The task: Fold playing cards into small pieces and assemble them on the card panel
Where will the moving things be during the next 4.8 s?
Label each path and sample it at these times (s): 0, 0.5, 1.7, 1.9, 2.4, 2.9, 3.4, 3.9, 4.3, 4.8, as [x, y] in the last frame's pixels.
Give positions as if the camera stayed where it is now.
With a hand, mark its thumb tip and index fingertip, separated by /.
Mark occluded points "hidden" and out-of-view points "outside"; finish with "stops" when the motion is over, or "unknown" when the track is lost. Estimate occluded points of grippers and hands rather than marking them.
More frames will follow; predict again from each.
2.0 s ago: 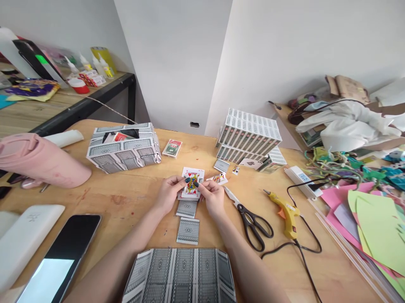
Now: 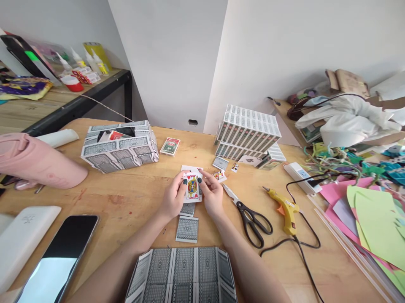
left hand: [187, 183]/[189, 173] [191, 187]/[191, 173] [196, 197]/[193, 175] [196, 197]/[193, 174] [190, 186]/[190, 173] [190, 185]/[189, 171] [192, 186]/[187, 168] [191, 184]/[186, 167] stops

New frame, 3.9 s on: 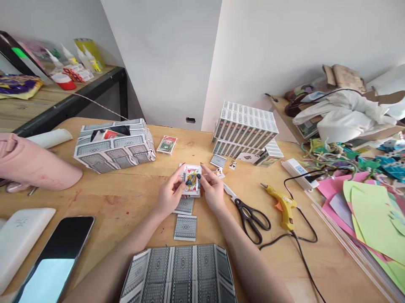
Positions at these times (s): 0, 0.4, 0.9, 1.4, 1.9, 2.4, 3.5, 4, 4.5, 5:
jack of hearts playing card: [191, 180] [190, 182] [191, 183] [191, 185] [191, 185] [188, 186] [184, 192] [182, 192] [185, 197] [185, 196]
left hand: [188, 183]/[183, 166] [185, 182]/[183, 168] [185, 182]/[182, 171] [185, 182]/[183, 173] [185, 181]/[183, 173] [185, 180]/[183, 170] [179, 182]/[182, 181] [177, 183]/[181, 182] [182, 187]/[187, 188] [182, 185]/[186, 178]
right hand: [200, 176]/[200, 165] [198, 177]/[198, 167] [198, 177]/[197, 168] [197, 178]/[196, 170] [198, 178]/[196, 171] [197, 178]/[195, 174] [193, 185]/[192, 186] [195, 179]/[198, 196] [194, 186]/[188, 193] [190, 187]/[185, 195]

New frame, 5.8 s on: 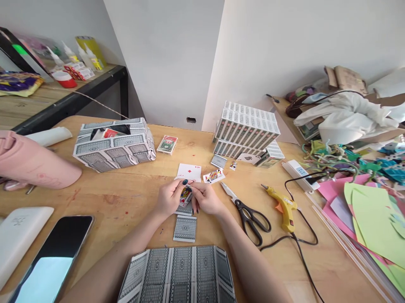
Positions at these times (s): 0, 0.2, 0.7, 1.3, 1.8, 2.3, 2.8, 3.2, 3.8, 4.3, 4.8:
jack of hearts playing card: [186, 194] [187, 195] [188, 198] [187, 196] [190, 188] [190, 187] [188, 185] [189, 183] [187, 181] [186, 184] [183, 188]
left hand: [185, 183]/[192, 181] [186, 184]/[192, 182] [188, 187]/[193, 184] [187, 183]/[190, 184] [187, 185]/[189, 180] [184, 186]/[190, 179] [183, 182]/[184, 173] [181, 181]/[183, 179] [178, 178]/[182, 172] [181, 181]/[184, 178] [176, 184]/[180, 181]
right hand: [189, 187]/[188, 196] [190, 187]/[189, 198] [189, 190]/[190, 199] [191, 195]/[183, 194] [195, 182]/[191, 184] [198, 181]/[192, 183] [197, 178]/[198, 183] [197, 180]/[196, 174] [195, 180]/[197, 184] [194, 180]/[195, 179] [191, 184]/[191, 183]

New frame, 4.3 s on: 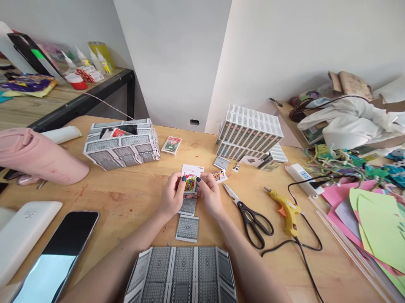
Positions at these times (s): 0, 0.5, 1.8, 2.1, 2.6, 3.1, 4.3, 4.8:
jack of hearts playing card: [190, 183] [186, 188] [188, 193] [187, 195] [187, 194] [189, 193] [187, 195] [190, 187]
left hand: [185, 181]/[187, 178] [180, 183]/[183, 181] [183, 186]/[187, 188] [183, 187]/[187, 190] [188, 182]/[188, 179] [189, 182]/[192, 181] [186, 181]/[188, 184] [187, 181]/[189, 179]
right hand: [198, 180]/[198, 179] [194, 184]/[195, 182] [193, 184]/[186, 192] [194, 187]/[186, 195] [191, 187]/[183, 193] [192, 186]/[184, 190] [191, 192]/[182, 195] [195, 183]/[192, 184]

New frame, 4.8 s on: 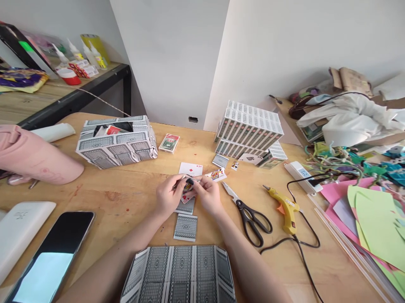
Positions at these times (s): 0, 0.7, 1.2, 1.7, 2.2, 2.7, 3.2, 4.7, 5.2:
jack of hearts playing card: [188, 186] [192, 183] [196, 181] [193, 182] [192, 181] [194, 181] [189, 176] [188, 184] [187, 179]
left hand: [185, 180]/[187, 178] [187, 184]/[191, 181] [187, 187]/[194, 180] [187, 184]/[189, 181] [187, 186]/[192, 180] [184, 186]/[191, 177] [186, 181]/[181, 170] [182, 180]/[188, 172] [178, 180]/[182, 170]
right hand: [193, 182]/[190, 183] [199, 184]/[193, 180] [205, 181]/[198, 177] [201, 183]/[194, 179] [200, 181]/[194, 178] [204, 183]/[195, 176] [196, 180]/[196, 178] [194, 182]/[192, 182] [199, 177]/[192, 178]

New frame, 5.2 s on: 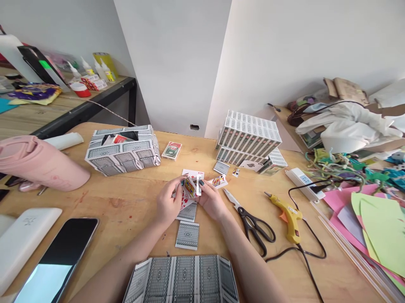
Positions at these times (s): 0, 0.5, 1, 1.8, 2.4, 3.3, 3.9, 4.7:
jack of hearts playing card: [189, 186] [184, 178] [179, 176] [191, 187] [191, 190] [191, 188] [192, 190] [198, 189]
left hand: [181, 186]/[185, 177] [177, 182]/[176, 176] [176, 181]/[174, 178] [191, 195]/[189, 179] [190, 197]/[192, 179] [190, 197]/[191, 179] [192, 195]/[193, 181] [196, 201]/[197, 182]
right hand: [201, 184]/[194, 184] [205, 180]/[199, 179] [212, 181]/[206, 176] [204, 184]/[200, 176] [200, 187]/[198, 178] [197, 189]/[197, 176] [194, 191]/[192, 177] [198, 192]/[199, 176]

